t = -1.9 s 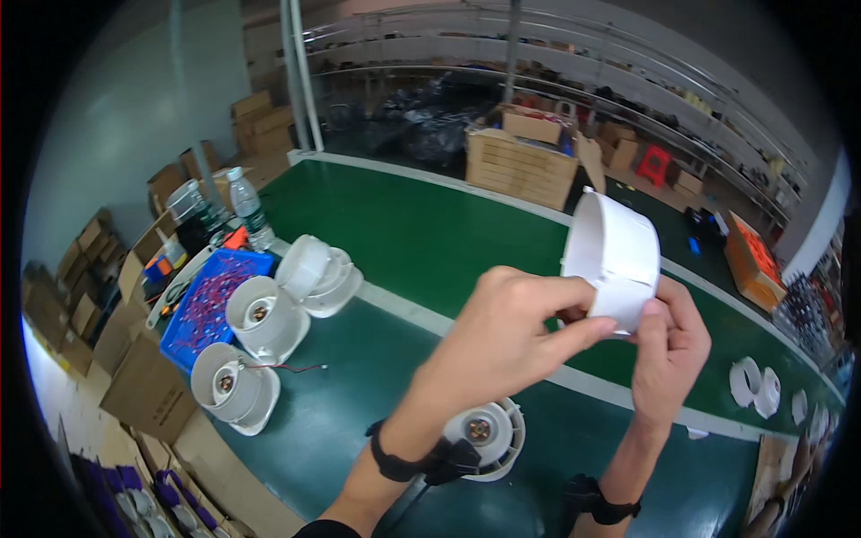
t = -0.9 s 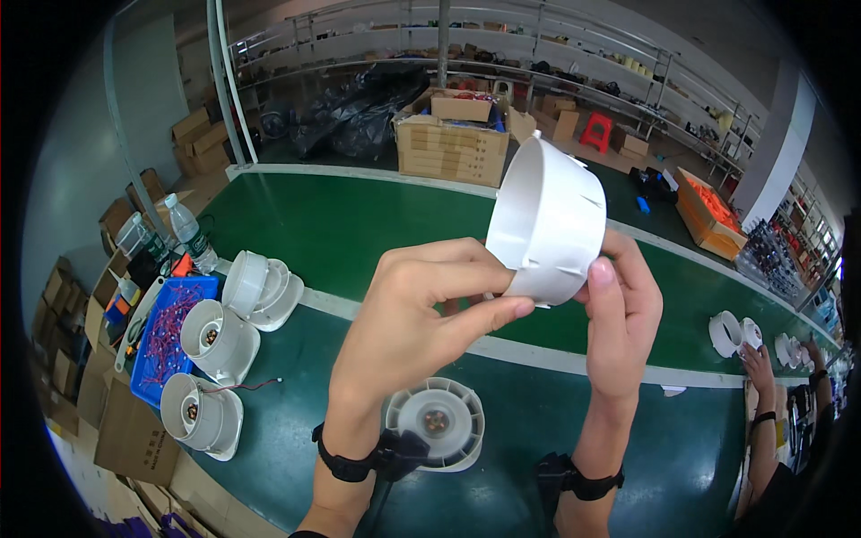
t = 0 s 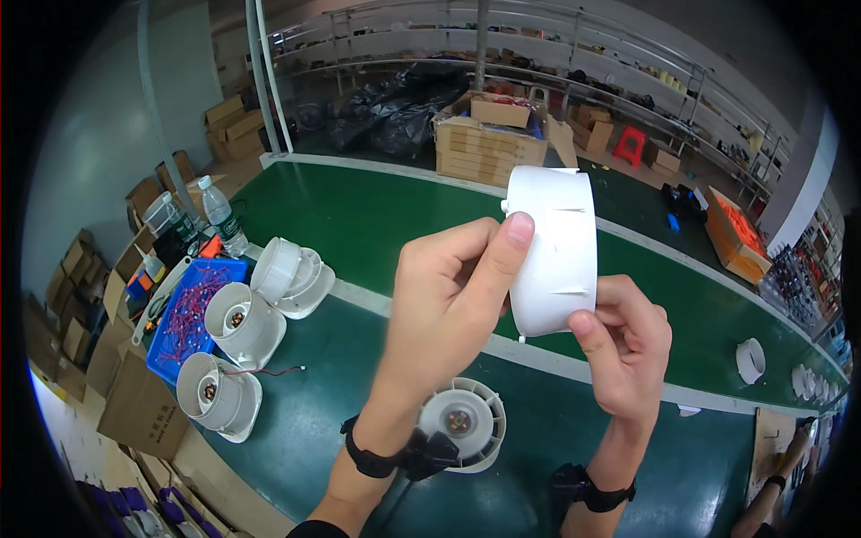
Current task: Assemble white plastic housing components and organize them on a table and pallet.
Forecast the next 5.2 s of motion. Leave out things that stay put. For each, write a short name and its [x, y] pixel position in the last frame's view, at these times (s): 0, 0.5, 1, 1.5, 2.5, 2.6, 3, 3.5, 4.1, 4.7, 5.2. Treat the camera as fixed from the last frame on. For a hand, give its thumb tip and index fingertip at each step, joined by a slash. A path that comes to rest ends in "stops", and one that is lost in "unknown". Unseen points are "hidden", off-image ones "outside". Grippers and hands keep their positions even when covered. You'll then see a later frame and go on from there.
white plastic ring with wire: [553, 252] [566, 235] [568, 231] [564, 236] [558, 238] [561, 240] [556, 240] [580, 264] [701, 338] stops
white housing base with motor: [459, 424] [459, 424] [459, 424] [459, 424] [459, 424] [459, 424] [459, 424] [459, 424] [459, 420] [709, 363] [742, 355]
left hand: [530, 228]/[527, 269] [530, 281]/[539, 259] [533, 280]/[541, 249] [527, 288]/[537, 253] [520, 288]/[526, 282] [523, 286]/[529, 281] [518, 286]/[521, 286] [505, 262]/[492, 248] [487, 244]/[482, 240] [486, 239]/[482, 237] [541, 269]/[532, 264]
right hand: [569, 321]/[570, 302] [571, 317]/[578, 295] [573, 314]/[577, 291] [573, 316]/[578, 293] [577, 315]/[577, 297] [580, 314]/[580, 297] [576, 315]/[575, 301] [576, 296]/[572, 287] [436, 487]/[412, 402] [694, 366]/[722, 336] [694, 297]/[697, 287]

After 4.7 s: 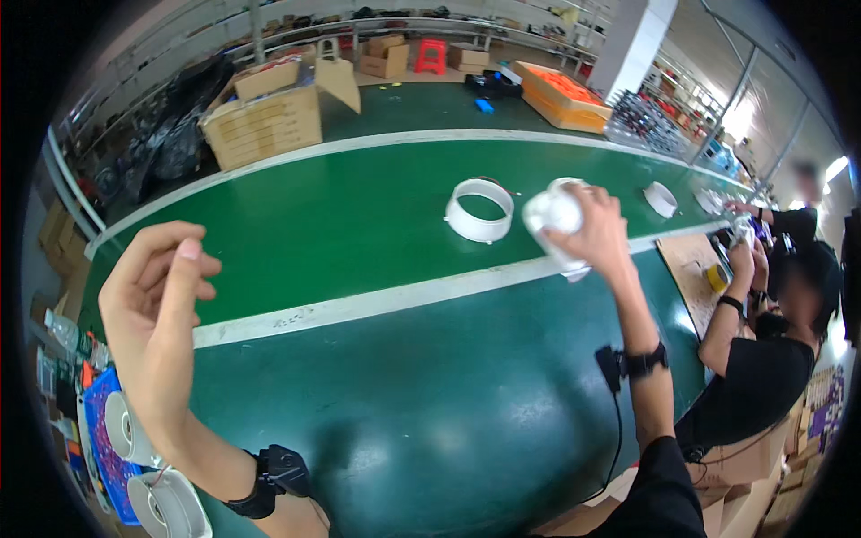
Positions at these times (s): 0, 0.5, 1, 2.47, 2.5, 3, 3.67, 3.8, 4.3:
white housing base with motor: [560, 226] [594, 203] stops
white plastic ring with wire: [119, 363] [119, 363] [121, 379] [262, 378] [260, 365] [321, 216] [310, 277] [313, 284] [290, 250]
white housing base with motor: [149, 362] [149, 362] [153, 362] [314, 424] stops
left hand: [191, 240]/[199, 237] [269, 232]/[265, 231] [136, 329]/[105, 314] [236, 457]/[263, 307] [188, 434]/[267, 281] [333, 279]/[257, 157] [305, 262]/[291, 180] [258, 247]/[263, 182] [226, 226]/[234, 185]
right hand: [551, 233]/[570, 191] [518, 166]/[517, 155] [343, 249]/[354, 252] [344, 301]/[318, 282] [356, 309]/[328, 293] [392, 240]/[361, 214] [396, 353]/[331, 296] [383, 378]/[327, 331] [377, 323]/[319, 277]

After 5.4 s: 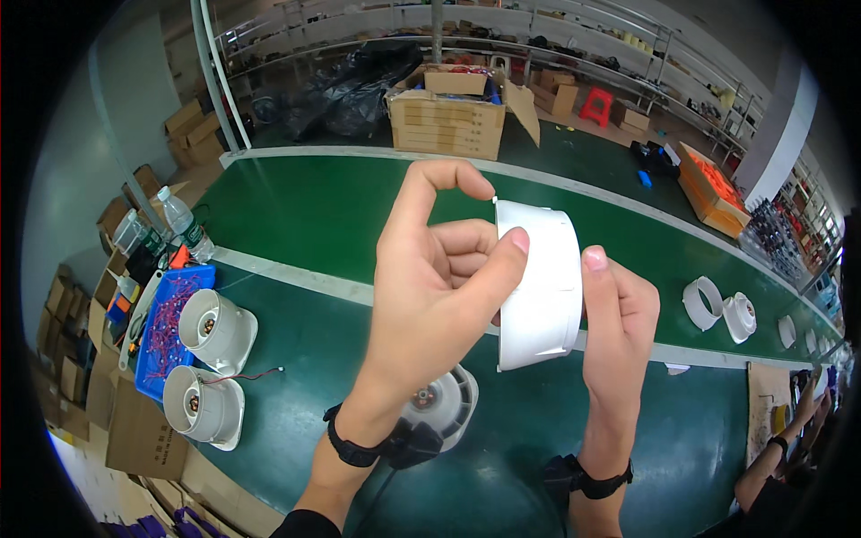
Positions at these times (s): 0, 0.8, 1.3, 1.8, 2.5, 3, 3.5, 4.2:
white plastic ring with wire: [538, 284] [587, 223] [538, 213] [458, 242] [509, 264] [640, 221] [596, 222] [550, 273]
left hand: [521, 236]/[482, 190] [557, 291]/[544, 216] [562, 275]/[491, 137] [483, 224]/[432, 128] [529, 339]/[504, 245] [574, 298]/[571, 247] [556, 255]/[507, 187] [550, 288]/[525, 190]
right hand: [592, 249]/[566, 303] [633, 243]/[607, 240] [569, 277]/[561, 262] [540, 310]/[530, 291] [551, 273]/[524, 280] [660, 263]/[642, 216] [586, 295]/[598, 230] [504, 346]/[516, 335]

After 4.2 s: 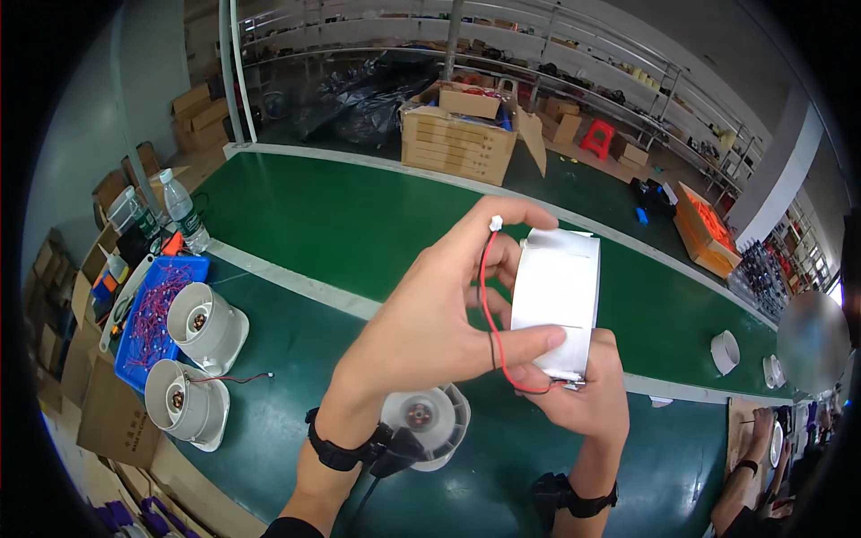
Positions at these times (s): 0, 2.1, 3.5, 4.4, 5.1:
white plastic ring with wire: [556, 305] [641, 342] stops
white housing base with motor: [424, 421] [605, 366] [709, 362] stops
white plastic ring with wire: [178, 398] [178, 398] [192, 398] [482, 387] [547, 336]
white housing base with motor: [209, 417] [209, 417] [222, 430] [406, 452] [406, 452]
left hand: [563, 323]/[548, 227] [458, 223]/[462, 208] [229, 424]/[209, 401] [492, 325]/[465, 351] [506, 300]/[519, 265]
right hand: [509, 373]/[520, 363] [631, 362]/[626, 350] [523, 386]/[509, 384] [544, 334]/[518, 390] [642, 334]/[605, 338]

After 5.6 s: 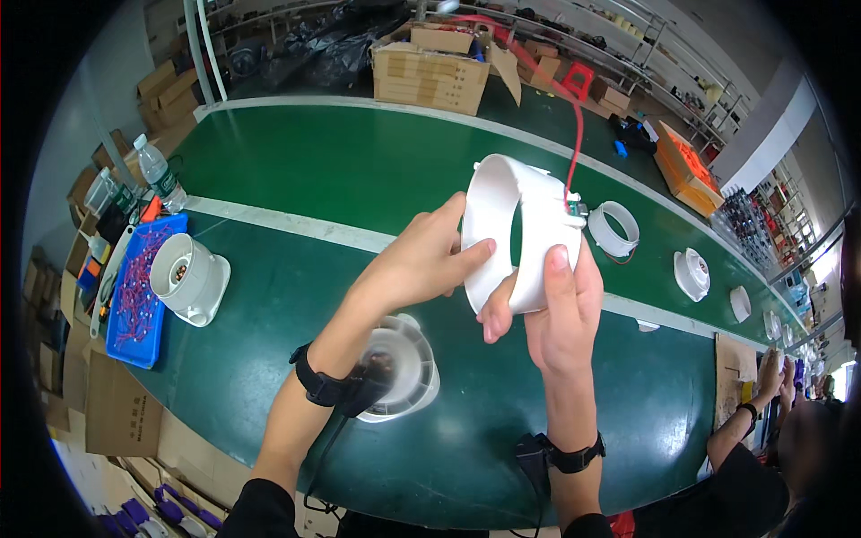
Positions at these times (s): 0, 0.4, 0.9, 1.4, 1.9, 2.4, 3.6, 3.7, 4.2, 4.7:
white plastic ring with wire: [522, 235] [492, 246] [514, 234] [505, 265] [506, 275] [518, 269] [521, 261] [534, 258] [530, 258] [511, 249]
left hand: [492, 250]/[468, 239] [450, 213]/[452, 171] [477, 220]/[471, 156] [513, 249]/[505, 228] [501, 226]/[493, 178] [515, 329]/[518, 168] [502, 252]/[513, 189] [503, 232]/[502, 181] [508, 270]/[511, 260] [513, 239]/[501, 251]
right hand: [561, 248]/[518, 228] [537, 250]/[477, 241] [525, 265]/[503, 214] [481, 298]/[480, 262] [480, 283]/[469, 266] [574, 230]/[503, 225] [585, 246]/[524, 208] [605, 243]/[555, 201] [576, 226]/[532, 201] [558, 229]/[509, 244]

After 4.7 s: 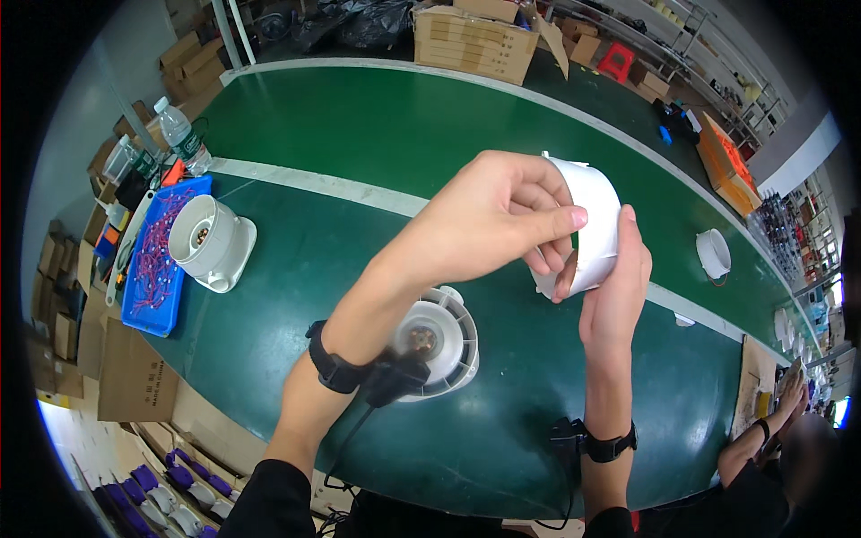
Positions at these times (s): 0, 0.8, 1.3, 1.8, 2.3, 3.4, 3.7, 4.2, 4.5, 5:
white plastic ring with wire: [579, 226] [575, 219] [575, 216] [572, 215] [559, 224] [554, 188] stops
white housing base with motor: [432, 343] [432, 343] [432, 343] [432, 343] [432, 343] [421, 342] [495, 303] [665, 235] stops
left hand: [588, 215]/[570, 226] [564, 193]/[535, 211] [560, 216]/[535, 218] [557, 214]/[538, 220] [570, 213]/[525, 209] [481, 161]/[451, 168] [472, 154]/[450, 161] [483, 167]/[463, 176] [509, 210]/[497, 201] [244, 217]/[219, 182]
right hand: [629, 211]/[574, 220] [605, 231]/[558, 209] [603, 231]/[559, 213] [599, 233]/[556, 214] [548, 256]/[546, 235] [479, 309]/[475, 280] [546, 297]/[533, 268] [657, 256]/[667, 246] [610, 267]/[601, 263] [612, 259]/[601, 256]

